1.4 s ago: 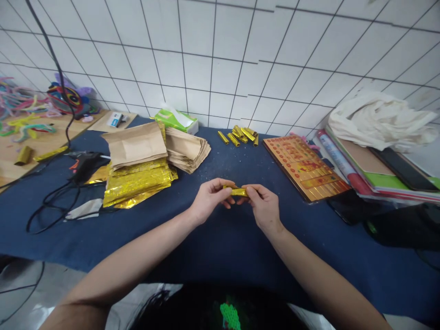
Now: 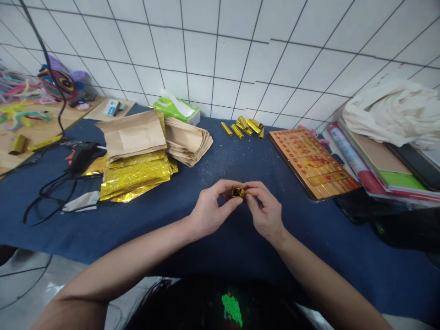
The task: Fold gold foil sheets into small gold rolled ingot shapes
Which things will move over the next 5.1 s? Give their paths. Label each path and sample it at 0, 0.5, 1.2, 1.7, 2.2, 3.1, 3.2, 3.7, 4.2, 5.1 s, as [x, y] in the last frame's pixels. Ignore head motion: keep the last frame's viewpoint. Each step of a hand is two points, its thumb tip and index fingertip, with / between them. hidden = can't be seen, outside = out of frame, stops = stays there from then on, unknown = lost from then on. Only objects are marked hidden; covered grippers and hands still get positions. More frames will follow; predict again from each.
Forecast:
folded gold foil tube: [238, 192] [239, 194] [240, 194] [241, 191] [239, 189] [238, 193] [237, 192] [237, 196] [237, 192] [241, 183]
left hand: [243, 199]/[243, 188] [236, 195]/[242, 190] [230, 196]/[240, 193] [242, 197]/[241, 186] [239, 193]/[239, 185] [237, 187]/[236, 187] [239, 191]/[237, 188] [239, 193]/[237, 193] [239, 192]/[236, 189] [228, 174]/[221, 170]
right hand: [247, 196]/[241, 197] [244, 198]/[242, 196] [251, 190]/[242, 185] [247, 195]/[245, 184] [250, 198]/[250, 191] [248, 192]/[244, 195] [246, 193]/[242, 193] [245, 196]/[242, 197] [244, 196]/[242, 188] [250, 193]/[251, 185]

